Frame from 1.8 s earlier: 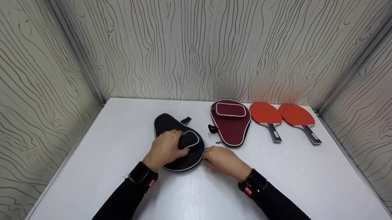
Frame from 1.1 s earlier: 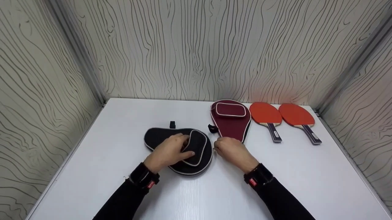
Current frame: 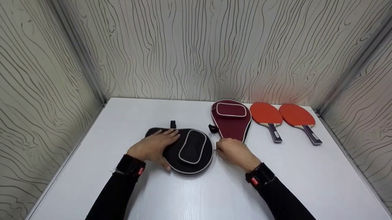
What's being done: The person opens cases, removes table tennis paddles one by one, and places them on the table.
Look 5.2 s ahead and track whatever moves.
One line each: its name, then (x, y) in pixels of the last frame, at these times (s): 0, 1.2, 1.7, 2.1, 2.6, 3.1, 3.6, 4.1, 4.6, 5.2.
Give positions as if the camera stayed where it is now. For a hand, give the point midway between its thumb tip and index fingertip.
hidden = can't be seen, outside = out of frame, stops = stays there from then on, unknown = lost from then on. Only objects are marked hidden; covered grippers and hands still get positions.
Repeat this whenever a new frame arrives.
black paddle case with white piping: (182, 150) (180, 141) (179, 140) (184, 139) (190, 139) (188, 138) (188, 137) (192, 139) (196, 144) (197, 150)
left hand: (180, 157) (181, 150) (182, 148) (184, 150) (187, 153) (185, 149) (184, 148) (189, 152) (196, 162) (201, 175)
right hand: (222, 157) (218, 160) (211, 162) (221, 154) (227, 149) (223, 152) (215, 156) (221, 152) (227, 148) (229, 148)

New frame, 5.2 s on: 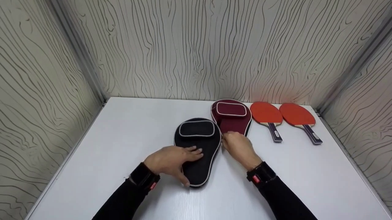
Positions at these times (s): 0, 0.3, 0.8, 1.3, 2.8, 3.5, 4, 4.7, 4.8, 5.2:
black paddle case with white piping: (197, 149) (197, 150) (196, 150) (193, 144) (179, 134) (176, 138) (176, 141) stops
left hand: (201, 175) (203, 176) (204, 173) (204, 167) (193, 153) (194, 157) stops
right hand: (229, 148) (228, 148) (226, 149) (221, 152) (209, 167) (220, 156) (222, 154) (225, 163) (225, 164) (219, 170)

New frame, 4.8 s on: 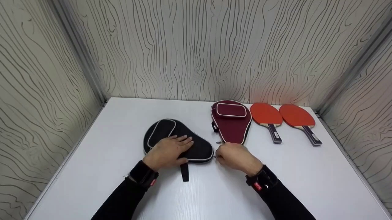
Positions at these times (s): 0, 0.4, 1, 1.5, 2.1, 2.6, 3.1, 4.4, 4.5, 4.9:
black paddle case with white piping: (176, 142) (175, 143) (175, 142) (177, 141) (189, 151) (191, 154) (192, 154) (191, 152) stops
right hand: (225, 165) (218, 170) (212, 172) (221, 155) (224, 152) (226, 153) (220, 156) stops

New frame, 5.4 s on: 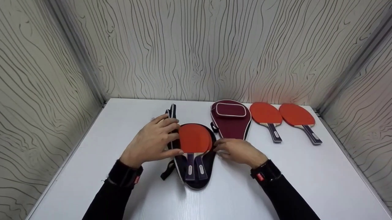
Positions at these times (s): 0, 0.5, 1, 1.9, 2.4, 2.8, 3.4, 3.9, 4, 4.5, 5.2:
black paddle case with white piping: (189, 152) (180, 154) (173, 156) stops
red table tennis paddle: (192, 145) (192, 145) (192, 145) (192, 145) (192, 145) (191, 143) (190, 144) (187, 136) (186, 135) (182, 130) (173, 116)
left hand: (185, 149) (169, 140) (171, 141) (193, 164) (200, 172) (200, 172) (198, 171) (191, 158) (191, 154) (181, 139) (168, 126)
right hand: (222, 158) (222, 158) (221, 160) (215, 171) stops

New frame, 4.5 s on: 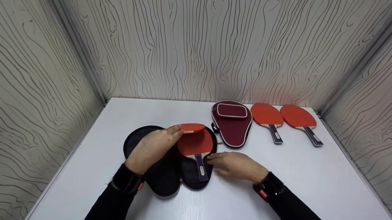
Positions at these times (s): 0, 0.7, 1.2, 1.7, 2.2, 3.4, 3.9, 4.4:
red table tennis paddle: (183, 130) (175, 116) (159, 105) (147, 102) (134, 104) (117, 110) stops
left hand: (182, 139) (169, 127) (155, 118) (142, 116) (130, 116) (118, 123) (119, 126) (118, 130)

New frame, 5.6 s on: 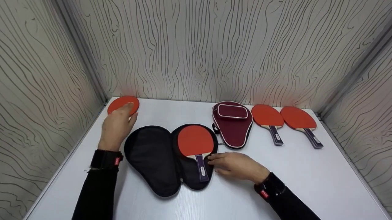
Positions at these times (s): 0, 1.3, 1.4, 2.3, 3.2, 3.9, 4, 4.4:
red table tennis paddle: (197, 147) (197, 147) (197, 147) (197, 147) hidden (191, 135) (189, 133) (185, 130)
left hand: (140, 114) (199, 156) (200, 160) (210, 180) unknown

